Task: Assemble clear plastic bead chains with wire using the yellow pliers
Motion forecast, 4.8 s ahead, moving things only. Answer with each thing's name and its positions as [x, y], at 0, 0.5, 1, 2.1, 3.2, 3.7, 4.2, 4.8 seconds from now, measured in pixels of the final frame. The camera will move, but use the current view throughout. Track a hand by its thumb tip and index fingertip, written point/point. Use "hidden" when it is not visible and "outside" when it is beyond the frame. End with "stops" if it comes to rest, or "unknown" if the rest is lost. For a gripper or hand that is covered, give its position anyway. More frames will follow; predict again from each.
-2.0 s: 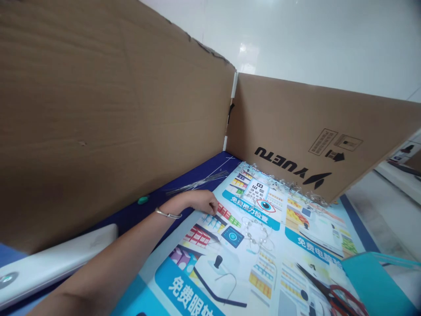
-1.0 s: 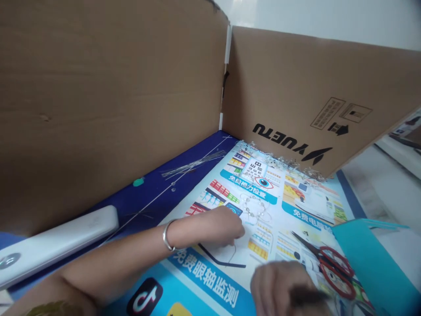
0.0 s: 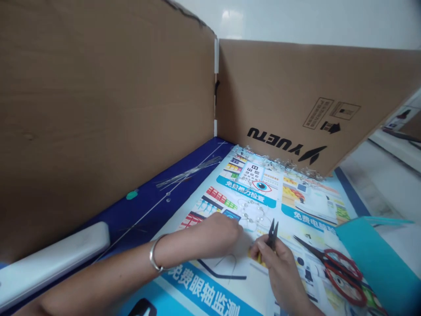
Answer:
short wire with clear bead: hidden hidden hidden [263, 237] [253, 224] [252, 228] stops
left hand: [232, 240]/[232, 239] [225, 260]/[230, 265] [231, 256]/[241, 252] [267, 231]/[263, 238] [254, 206]/[250, 212] [256, 214]/[252, 220] stops
right hand: [263, 243]/[261, 247] [265, 242]/[262, 245] [262, 245]/[259, 246] [268, 238]/[264, 245] [275, 235]/[273, 228] [276, 237]/[272, 228] stops

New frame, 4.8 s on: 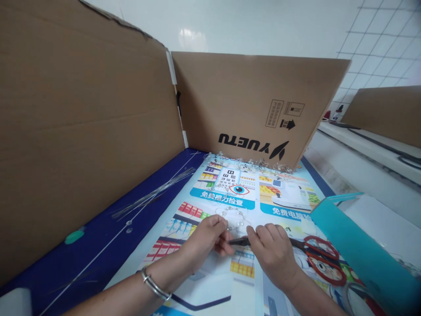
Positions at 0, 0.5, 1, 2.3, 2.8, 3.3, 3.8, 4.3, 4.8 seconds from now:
yellow-handled pliers: [245, 241] [245, 242] [244, 249] [238, 247] [237, 248] [237, 248] [238, 249] [239, 250] [242, 255]
short wire with clear bead: [228, 237] [227, 237] [229, 241] [230, 237] [231, 238] [231, 238] [232, 239] [233, 238] [239, 242]
left hand: [230, 220]/[227, 229] [229, 219]/[228, 226] [231, 224]/[230, 232] [235, 226]/[235, 232] [237, 228]/[236, 236] [237, 229]/[236, 237] [237, 229]/[237, 237] [234, 227]/[233, 237] [232, 237]/[237, 246]
right hand: [255, 237]/[248, 230] [253, 239]/[249, 234] [244, 254]/[250, 257] [249, 243]/[242, 232] [247, 244]/[241, 235] [247, 244]/[241, 236] [247, 245]/[241, 236] [251, 248]/[246, 248] [251, 257]/[247, 258]

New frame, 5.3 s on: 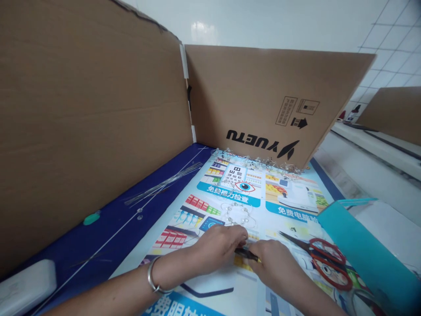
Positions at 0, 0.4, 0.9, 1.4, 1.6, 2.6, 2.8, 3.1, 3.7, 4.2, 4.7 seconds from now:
yellow-handled pliers: [248, 254] [252, 242] [261, 241] [266, 237] [268, 235] [258, 239] [261, 234] [269, 226] [272, 221] [270, 222] [266, 225]
clear bead and wire chain: [237, 214] [237, 214] [237, 214] [237, 214] [237, 214] [237, 214] [237, 214] [237, 214] [244, 219] [241, 229] [241, 237]
short wire with clear bead: [246, 241] [236, 221] [250, 241] [251, 242] [252, 240] [243, 229] [237, 220] [225, 202] [235, 203] hidden hidden
left hand: [238, 240]/[243, 245] [232, 213]/[237, 219] [244, 242]/[247, 247] [246, 240]/[249, 246] [245, 236]/[246, 242] [242, 231]/[242, 236] [235, 214]/[235, 223] [223, 203]/[224, 206] [234, 206]/[235, 203] [231, 209]/[234, 204] [236, 222]/[242, 224]
right hand: [252, 259]/[253, 263] [248, 245]/[253, 251] [253, 244]/[255, 250] [256, 242]/[255, 245] [259, 239]/[257, 242] [255, 243]/[263, 256] [258, 237]/[267, 250] [265, 227]/[270, 241] [268, 221]/[275, 234] [267, 223]/[275, 236] [263, 226]/[270, 239]

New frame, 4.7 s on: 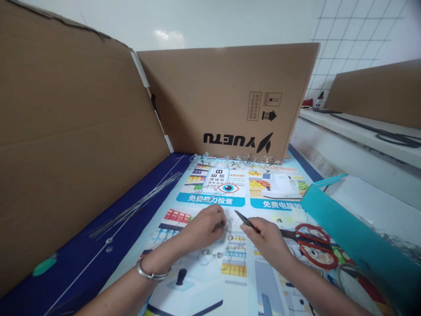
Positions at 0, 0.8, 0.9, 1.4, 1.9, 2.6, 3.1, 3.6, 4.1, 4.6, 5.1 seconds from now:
clear bead and wire chain: [225, 241] [228, 240] [228, 236] [230, 233] [229, 234] [228, 239] [227, 239] [228, 238] [230, 240] stops
left hand: [219, 227]/[226, 227] [215, 224]/[220, 219] [215, 221]/[220, 215] [217, 220]/[224, 209] [218, 221]/[224, 212] [219, 222]/[222, 217] [219, 221]/[222, 215] [220, 220]/[220, 217] [219, 221]/[221, 218] [221, 222]/[222, 219] [225, 229]/[232, 222]
right hand: [244, 225]/[254, 236] [247, 224]/[252, 233] [248, 222]/[255, 231] [249, 222]/[253, 230] [248, 222]/[253, 229] [247, 224]/[252, 230] [247, 226]/[250, 228] [249, 225]/[253, 222] [252, 225]/[255, 216] [250, 225]/[252, 221] [248, 225]/[253, 223]

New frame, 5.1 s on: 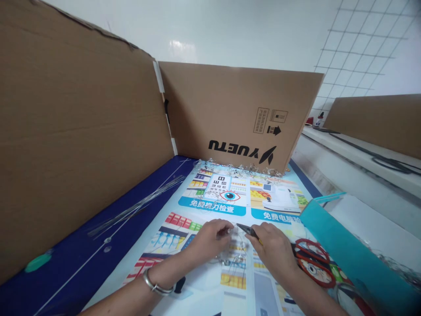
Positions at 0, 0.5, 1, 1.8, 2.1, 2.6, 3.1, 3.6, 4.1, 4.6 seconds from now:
yellow-handled pliers: [250, 231] [250, 232] [249, 234] [247, 235] [245, 237] [244, 238] [239, 244] [241, 245] [242, 245] [247, 238]
clear bead and wire chain: [232, 251] [232, 254] [230, 256] [226, 256] [227, 257] [225, 260] [226, 266] [227, 271] [227, 272] [228, 265]
left hand: [227, 238]/[233, 231] [231, 229]/[231, 240] [231, 232]/[231, 236] [229, 225]/[232, 234] [230, 227]/[234, 233] [219, 227]/[222, 223] [213, 238]/[212, 241] [220, 236]/[218, 238] [222, 236]/[220, 238] [228, 240]/[231, 235]
right hand: [250, 235]/[254, 234] [249, 236]/[253, 237] [248, 238]/[252, 241] [249, 240]/[251, 233] [252, 241]/[250, 231] [247, 242]/[249, 235] [241, 248]/[242, 238] [244, 249]/[244, 238] [243, 249]/[243, 239] [248, 243]/[247, 235]

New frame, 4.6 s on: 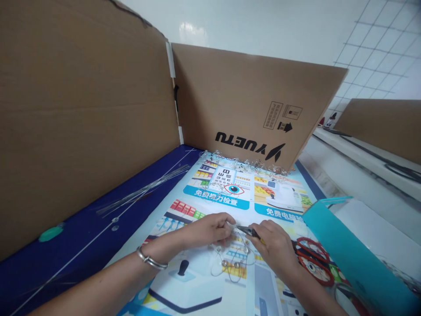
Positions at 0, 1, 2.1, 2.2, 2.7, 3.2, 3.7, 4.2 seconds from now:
yellow-handled pliers: [251, 232] [249, 233] [254, 231] [254, 233] [245, 238] [246, 240] [244, 236] [245, 237]
left hand: [233, 231]/[236, 227] [235, 233]/[233, 228] [232, 226]/[229, 231] [232, 226]/[229, 230] [234, 222]/[229, 228] [235, 225]/[229, 231] [233, 225]/[230, 232] [228, 227]/[227, 229]
right hand: [252, 236]/[251, 229] [250, 238]/[251, 233] [255, 235]/[255, 226] [255, 236]/[254, 226] [248, 243]/[250, 238] [249, 245]/[251, 244] [248, 241]/[253, 242] [249, 243]/[255, 243]

